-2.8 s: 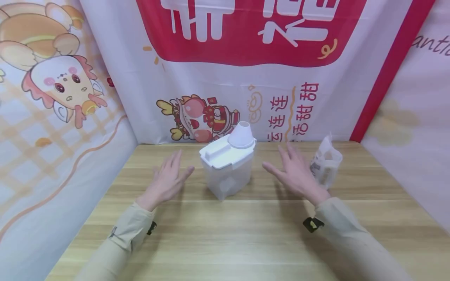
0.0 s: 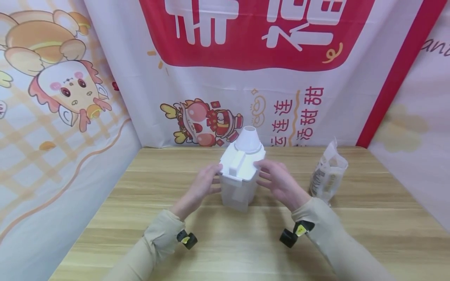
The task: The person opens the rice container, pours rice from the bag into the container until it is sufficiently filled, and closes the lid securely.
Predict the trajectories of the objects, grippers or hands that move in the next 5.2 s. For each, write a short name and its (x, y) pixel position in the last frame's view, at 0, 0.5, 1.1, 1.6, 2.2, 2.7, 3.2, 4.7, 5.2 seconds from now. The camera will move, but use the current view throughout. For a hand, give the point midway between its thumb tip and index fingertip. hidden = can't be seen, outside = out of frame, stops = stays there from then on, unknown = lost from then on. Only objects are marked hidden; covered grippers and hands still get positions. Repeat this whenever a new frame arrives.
translucent rice container with white lid: (240, 173) (242, 173) (245, 175) (249, 178) (254, 185) stops
left hand: (220, 166) (223, 168) (224, 169) (228, 172) (234, 178) (234, 180) (224, 177) (227, 166) (231, 169)
right hand: (251, 163) (253, 162) (256, 165) (261, 172) (270, 178) (270, 179) (275, 172) (260, 182) (260, 183)

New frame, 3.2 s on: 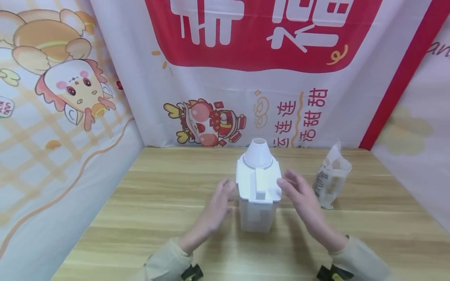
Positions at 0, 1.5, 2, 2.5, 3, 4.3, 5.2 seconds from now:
left hand: (227, 178) (230, 166) (235, 170) stops
right hand: (278, 173) (263, 184) (264, 185) (266, 186) stops

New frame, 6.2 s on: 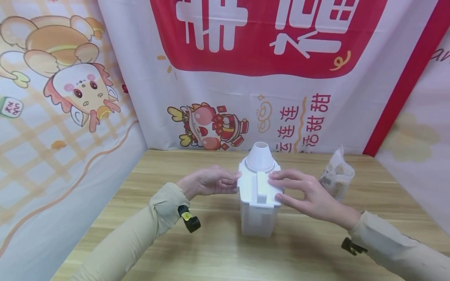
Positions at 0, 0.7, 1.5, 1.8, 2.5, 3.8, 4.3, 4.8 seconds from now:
left hand: (238, 175) (238, 175) (236, 175) (235, 175) (249, 174) (249, 195) stops
right hand: (270, 190) (270, 190) (270, 190) (270, 190) (277, 174) (279, 182) stops

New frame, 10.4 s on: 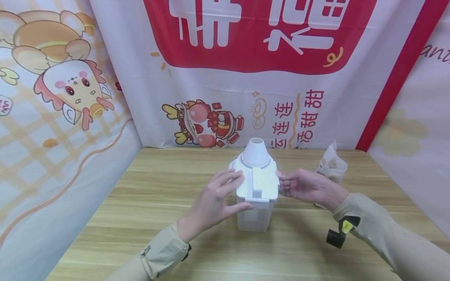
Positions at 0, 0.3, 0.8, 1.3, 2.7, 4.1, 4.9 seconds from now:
right hand: (272, 174) (272, 175) (272, 175) (272, 175) (274, 171) (267, 158) (279, 163)

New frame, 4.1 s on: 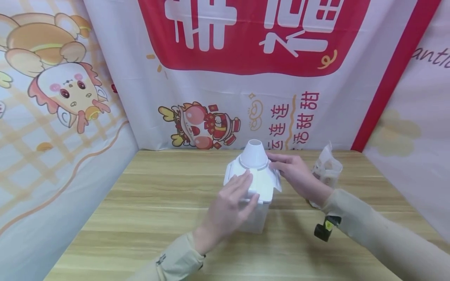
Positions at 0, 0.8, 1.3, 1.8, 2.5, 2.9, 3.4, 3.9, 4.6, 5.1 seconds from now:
left hand: (252, 186) (247, 182) (238, 177) (231, 171) (229, 166) (229, 164) (229, 164) (229, 164) (211, 163) (212, 169)
right hand: (263, 159) (275, 164) (280, 172) (280, 168) (269, 172) stops

